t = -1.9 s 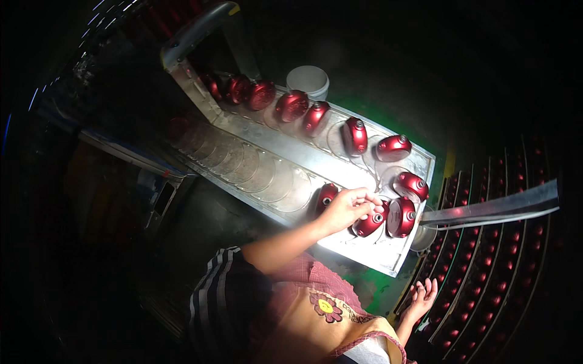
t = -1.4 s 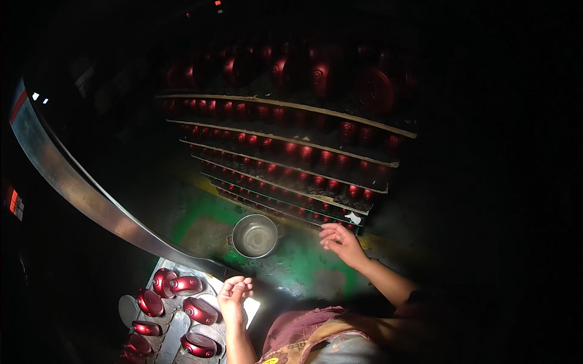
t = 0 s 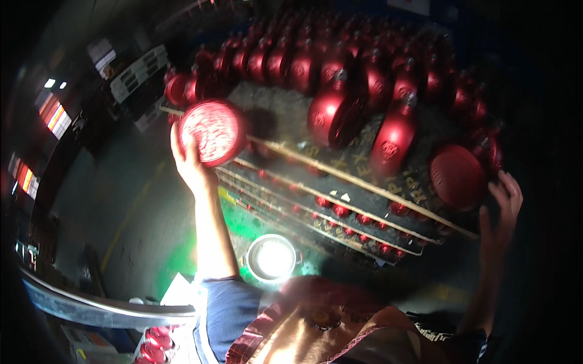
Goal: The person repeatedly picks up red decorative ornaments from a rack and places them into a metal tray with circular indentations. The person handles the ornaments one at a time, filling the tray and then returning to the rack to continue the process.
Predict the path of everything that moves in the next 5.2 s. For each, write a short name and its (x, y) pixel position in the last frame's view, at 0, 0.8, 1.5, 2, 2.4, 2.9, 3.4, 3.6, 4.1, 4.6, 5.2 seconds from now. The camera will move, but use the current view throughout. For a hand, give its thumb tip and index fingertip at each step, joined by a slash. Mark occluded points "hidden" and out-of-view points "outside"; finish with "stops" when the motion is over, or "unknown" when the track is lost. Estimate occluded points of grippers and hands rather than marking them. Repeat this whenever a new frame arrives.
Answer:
round red ornamental bottle: (211, 133) (207, 212) (281, 105) (285, 106) (279, 108) stops
round red ornamental bottle: (336, 114) (336, 114) (336, 114) (336, 114) (341, 113) (310, 150) (231, 244) (229, 235) (228, 237) (251, 316) outside
round red ornamental bottle: (394, 140) (394, 140) (394, 140) (394, 140) (394, 124) (407, 161) (317, 223) (300, 211) (288, 209) (287, 297) (270, 348)
left hand: (196, 137)/(186, 123) (192, 218)/(197, 207) (283, 92)/(279, 66) (293, 94)/(292, 67) (350, 114)/(352, 78) (306, 158)/(291, 124) (219, 251)/(231, 240) (226, 241)/(245, 229) (224, 239)/(241, 231) (233, 313)/(245, 300) outside
right hand: (485, 207)/(490, 183) (478, 170)/(482, 140) (466, 168)/(473, 132) (460, 164)/(471, 124) (373, 137)/(389, 91) (402, 166)/(414, 131) (355, 207)/(343, 184) (315, 206)/(292, 202) (305, 209)/(291, 200) (323, 275)/(303, 259) (293, 328)/(281, 321)

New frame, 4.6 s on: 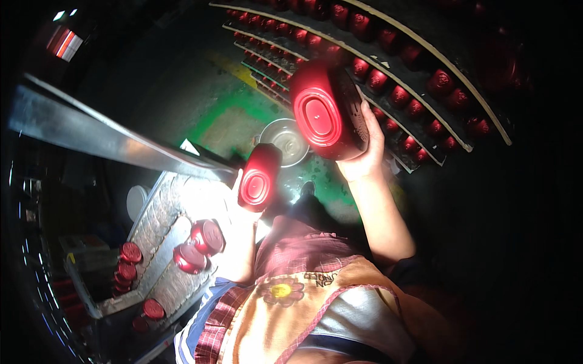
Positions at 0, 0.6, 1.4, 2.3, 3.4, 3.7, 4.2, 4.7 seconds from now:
round red ornamental bottle: (499, 66) (499, 66) (499, 66) (499, 66) (499, 66) (497, 71) (465, 57) (277, 83)
round red ornamental bottle: (260, 177) (158, 272) (127, 235) (121, 264) hidden hidden hidden hidden
round red ornamental bottle: (329, 110) (281, 211) (133, 215) (128, 250) hidden hidden hidden hidden
round red ornamental bottle: (528, 70) (528, 70) (528, 70) (528, 70) (528, 70) (520, 73) (523, 94) (456, 116)
left hand: (240, 172)/(256, 162) (148, 273)/(141, 259) (138, 239)/(127, 233) (210, 229)/(208, 221) (485, 41)/(493, 27) (500, 77)/(506, 56) (455, 56)/(452, 27) (265, 75)/(276, 65)
right hand: (368, 105)/(347, 85) (310, 190)/(296, 181) (149, 214)/(141, 206) (265, 202)/(263, 190) (519, 81)/(527, 66) (511, 75)/(517, 56) (524, 104)/(534, 91) (474, 118)/(449, 86)

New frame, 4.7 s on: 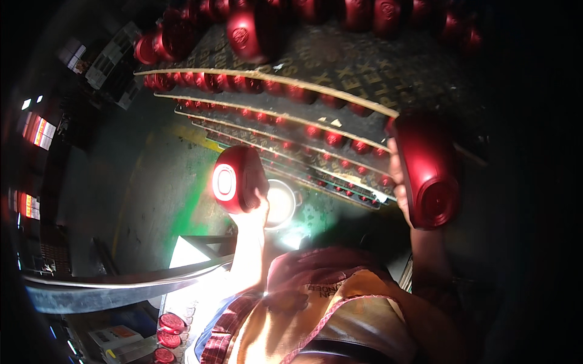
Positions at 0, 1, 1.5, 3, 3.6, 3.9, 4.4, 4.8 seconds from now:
round red ornamental bottle: (239, 179) (272, 297) (251, 360) (162, 353) stops
round red ornamental bottle: (426, 171) (346, 254) (294, 287) (164, 343) stops
left hand: (224, 177)/(231, 158) (257, 306)/(257, 291) outside/(228, 353) (189, 360)/(184, 356) (235, 312)/(235, 311) (248, 304)/(248, 302) (253, 301)/(252, 298) (246, 294)/(245, 291)
right hand: (448, 157)/(413, 130) (359, 240)/(320, 243) (280, 285)/(266, 291) (176, 352)/(169, 352) (403, 185)/(409, 162) (404, 181)/(411, 158) (322, 139)/(336, 113) (246, 136)/(253, 110)

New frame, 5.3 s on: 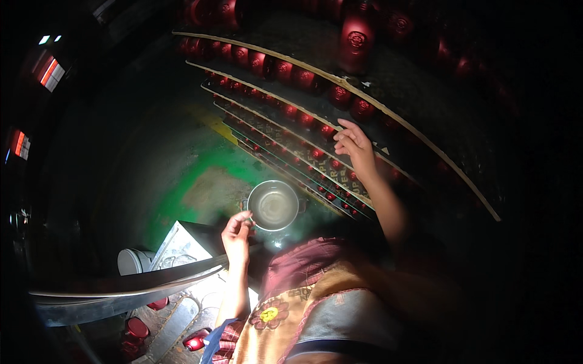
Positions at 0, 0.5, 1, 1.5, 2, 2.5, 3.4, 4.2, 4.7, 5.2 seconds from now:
left hand: (246, 220)/(248, 212) (208, 91)/(199, 80) (205, 66)/(203, 51) (215, 65)/(210, 47) (233, 71)/(227, 53) (262, 82)/(264, 62) (339, 132)/(350, 127) (397, 165)/(408, 158) (431, 203)/(446, 198) (429, 204)/(444, 199)
right hand: (340, 136)/(338, 121) (341, 161)/(335, 153) (361, 167)/(358, 159) (355, 164)/(352, 155) (348, 159)/(344, 153) (354, 163)/(349, 157) (358, 175)/(354, 167) (380, 189)/(376, 181) (379, 200)/(374, 195) (380, 204)/(379, 193)

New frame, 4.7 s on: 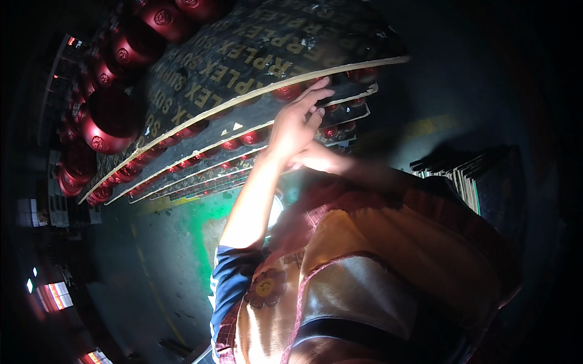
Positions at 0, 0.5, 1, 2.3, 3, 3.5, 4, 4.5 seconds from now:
round red ornamental bottle: (112, 121) (112, 121) (112, 121) (99, 122) (116, 191) (176, 242) (184, 249) (210, 267)
round red ornamental bottle: hidden hidden hidden outside (209, 24) (146, 258) (174, 232) (228, 251)
left hand: (321, 114)/(331, 93) (320, 117)/(329, 96) (318, 129)/(326, 109) (118, 121)/(93, 99) (115, 205)/(92, 206) (182, 248)/(180, 240) (186, 255)/(188, 234) (209, 274)/(209, 251)
right hand: (286, 155)/(280, 154) (288, 158)/(281, 149) (295, 159)/(287, 152) outside outside (169, 211)/(161, 214) (191, 202)/(181, 220) (241, 215)/(228, 223)

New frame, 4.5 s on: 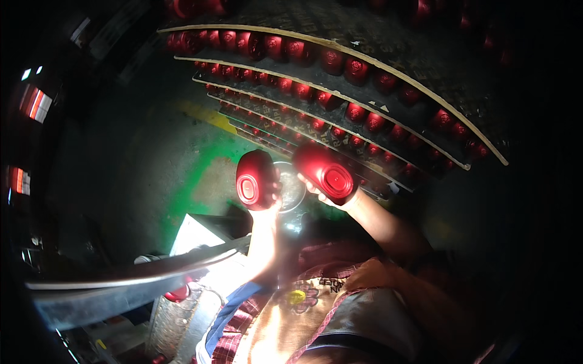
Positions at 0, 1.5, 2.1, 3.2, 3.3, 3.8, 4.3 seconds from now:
round red ornamental bottle: (257, 180) (159, 331) (152, 353) hidden hidden hidden hidden
round red ornamental bottle: (325, 173) (162, 343) (155, 325) (156, 357) stops
round red ornamental bottle: hidden hidden hidden outside outside (214, 356) (223, 344)
left hand: (243, 186)/(265, 167) (161, 327)/(151, 327) (200, 346)/(188, 339) (244, 316)/(240, 308) (243, 319)/(238, 311) (229, 356)/(206, 352) (234, 337)/(217, 338)
right hand: (329, 161)/(309, 159) (196, 307)/(189, 290) (183, 275)/(167, 268) (297, 288)/(292, 279) (291, 287)/(286, 278) (262, 282)/(256, 277) (284, 263)/(277, 257)

